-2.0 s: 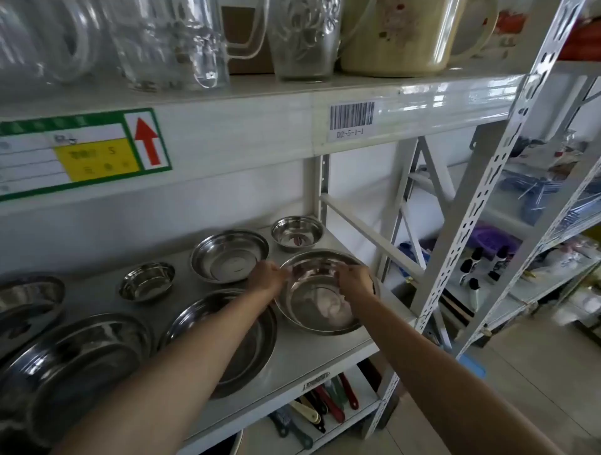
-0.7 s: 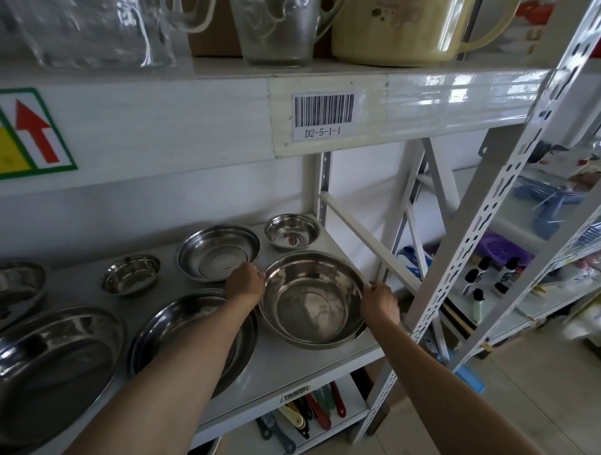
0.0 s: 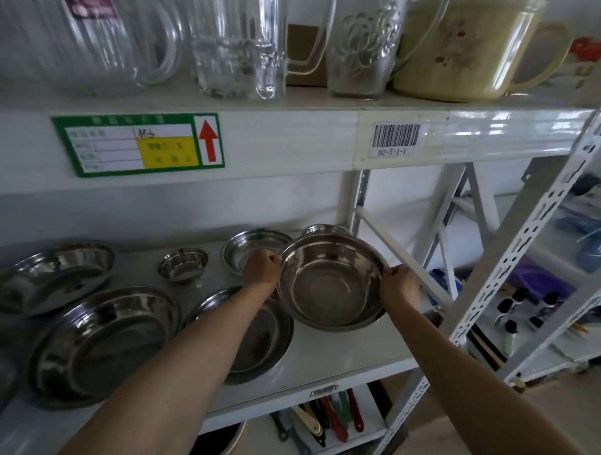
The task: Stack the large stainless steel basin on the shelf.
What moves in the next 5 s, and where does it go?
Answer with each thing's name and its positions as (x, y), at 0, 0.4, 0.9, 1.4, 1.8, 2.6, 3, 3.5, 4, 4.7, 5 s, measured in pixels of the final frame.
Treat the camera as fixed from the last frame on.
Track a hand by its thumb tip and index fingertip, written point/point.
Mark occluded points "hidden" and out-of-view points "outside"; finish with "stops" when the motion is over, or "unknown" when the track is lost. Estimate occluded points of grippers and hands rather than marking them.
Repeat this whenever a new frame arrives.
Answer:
large steel basin: (332, 281) (303, 271) (251, 268) (205, 268) (204, 274) (164, 284) (118, 307) (107, 329) (111, 337) (114, 342) (116, 342)
left hand: (279, 255)/(277, 265) (247, 247)/(248, 259) (185, 249)/(186, 259) (128, 254)/(134, 265) (127, 262)/(134, 275) (75, 277)/(83, 287) (16, 312)/(21, 318) (16, 348)/(17, 352) (23, 364)/(19, 371) (23, 372)/(23, 380) (27, 369)/(24, 379)
right hand: (389, 269)/(385, 278) (360, 255)/(357, 263) (311, 240)/(310, 253) (266, 235)/(267, 243) (266, 242)/(263, 252) (225, 245)/(225, 257) (179, 262)/(187, 270) (156, 279)/(169, 283) (168, 291)/(175, 295) (169, 294)/(177, 295) (165, 298)/(173, 297)

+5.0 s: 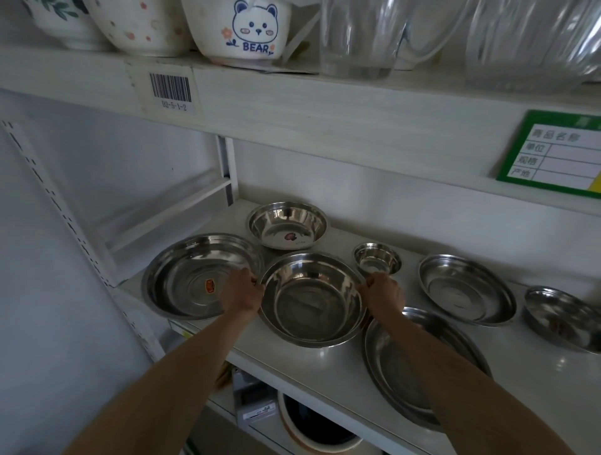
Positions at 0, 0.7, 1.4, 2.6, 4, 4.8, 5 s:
large steel basin: (313, 299) (313, 298) (316, 296) (280, 248) (218, 256) (292, 264) (306, 273)
left hand: (261, 285)/(257, 290) (255, 286)/(253, 296) (259, 288)/(259, 297) (207, 245)/(212, 257) (146, 246)/(148, 261) (223, 247)/(220, 261) (239, 256)/(236, 276)
right hand: (359, 285)/(364, 287) (367, 285)/(363, 291) (369, 284)/(364, 287) (336, 230)/(330, 238) (264, 237)/(263, 249) (340, 242)/(340, 256) (356, 252)/(354, 266)

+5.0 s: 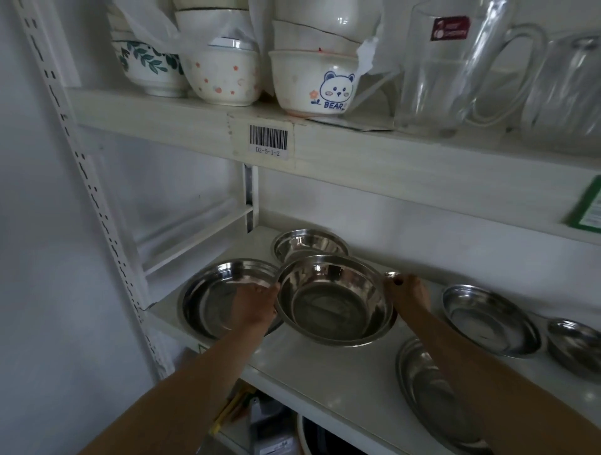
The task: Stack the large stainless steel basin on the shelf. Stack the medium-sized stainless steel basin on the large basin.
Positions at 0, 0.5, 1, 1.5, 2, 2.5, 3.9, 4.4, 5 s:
large steel basin: (335, 300) (343, 320) (342, 328) (340, 334) (341, 337) (340, 337) (343, 352) stops
medium steel basin with sticker: (309, 244) (309, 244) (309, 244) (309, 244) (309, 244) (309, 244) (305, 251) (307, 252) (320, 234)
left hand: (277, 282)/(274, 302) (291, 297)/(284, 315) (290, 306)/(279, 320) (291, 310)/(281, 318) (291, 311)/(283, 320) (291, 312)/(283, 321) (270, 237)/(267, 248) (277, 240)/(268, 245) (287, 229)/(288, 233)
right hand: (388, 281)/(387, 295) (393, 300)/(396, 311) (393, 316)/(395, 329) (393, 320)/(395, 333) (394, 324)/(395, 334) (391, 324)/(397, 334) (343, 257)/(349, 265) (342, 269)/(346, 271) (368, 251)/(366, 255)

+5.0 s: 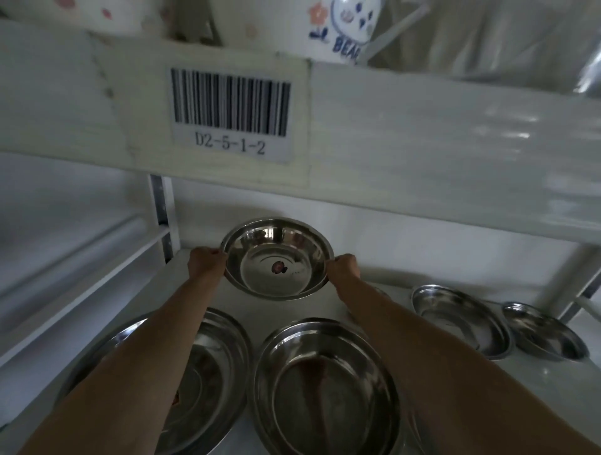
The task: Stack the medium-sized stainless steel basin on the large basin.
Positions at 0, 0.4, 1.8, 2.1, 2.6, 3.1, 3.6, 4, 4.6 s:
medium steel basin with sticker: (276, 258) (302, 269) (336, 398) (336, 402) (339, 405) (347, 396) stops
left hand: (226, 255)/(228, 261) (241, 268)/(245, 277) (268, 398)/(257, 404) (265, 403)/(256, 411) (280, 394)/(244, 384) (377, 339)/(361, 339) (425, 312)/(406, 328) (425, 307)/(401, 316) (426, 326)/(410, 324)
right hand: (331, 268)/(328, 272) (364, 275)/(360, 283) (394, 369)/(391, 370) (393, 375)/(394, 372) (391, 372)/(401, 364) (424, 345)/(438, 369) (506, 341)/(509, 358) (525, 343)/(523, 345) (504, 347)/(495, 354)

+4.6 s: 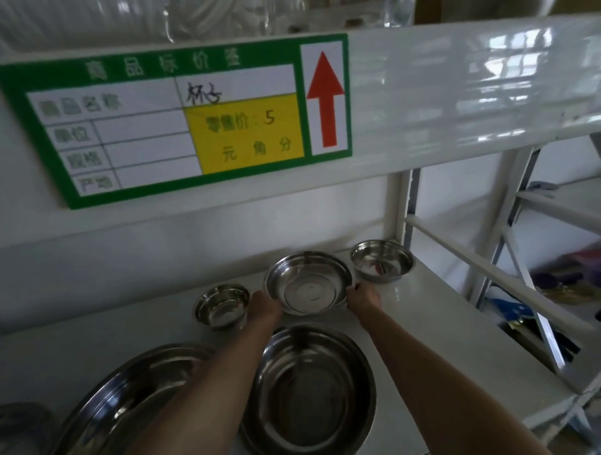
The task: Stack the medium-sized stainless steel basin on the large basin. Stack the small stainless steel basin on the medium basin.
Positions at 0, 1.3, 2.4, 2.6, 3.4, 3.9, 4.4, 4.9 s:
shallow steel dish with white label: (309, 282) (298, 312) (304, 386) (303, 387) (319, 386) (320, 377) stops
left hand: (278, 303)/(269, 307) (273, 352)/(276, 359) (285, 451)/(265, 454) outside/(261, 446) (284, 449)/(285, 441) (293, 393)/(289, 400) (347, 341)/(358, 350) (385, 294)/(393, 299)
right hand: (348, 290)/(348, 299) (356, 302)/(363, 316) (370, 359)/(368, 361) (372, 363)/(368, 363) (379, 367)/(375, 352) (378, 348)/(383, 340) (389, 325)/(394, 344) (417, 315)/(417, 329)

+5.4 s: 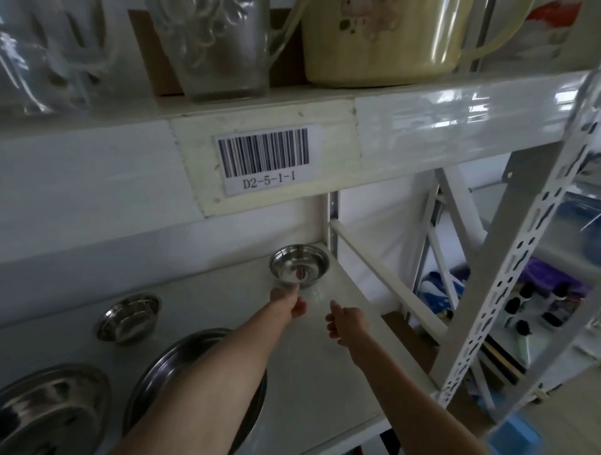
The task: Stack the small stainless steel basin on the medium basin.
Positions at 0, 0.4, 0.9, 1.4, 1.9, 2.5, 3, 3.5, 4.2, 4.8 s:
small steel basin with red sticker: (299, 265) (299, 265) (299, 264) (285, 264) (238, 259) (101, 294) outside outside (36, 327) (178, 305)
tiny steel bowl: (128, 318) (128, 318) (128, 318) (128, 318) (128, 318) (128, 318) (128, 318) (135, 317) (167, 293) (269, 280)
left hand: (299, 285)/(300, 294) (296, 280)/(298, 287) (295, 284)/(294, 282) (289, 286)/(285, 287) (245, 284)/(244, 282) (116, 319)/(122, 322) (47, 370)/(12, 370) outside (42, 369)/(48, 363) (187, 336)/(191, 336)
right hand: (334, 302)/(327, 321) (339, 305)/(331, 322) (342, 302)/(332, 320) (328, 304)/(321, 323) (291, 301)/(287, 321) (204, 297)/(203, 314) (151, 307)/(160, 315) (147, 326)/(154, 324) (182, 304)/(185, 297) (282, 294)/(282, 290)

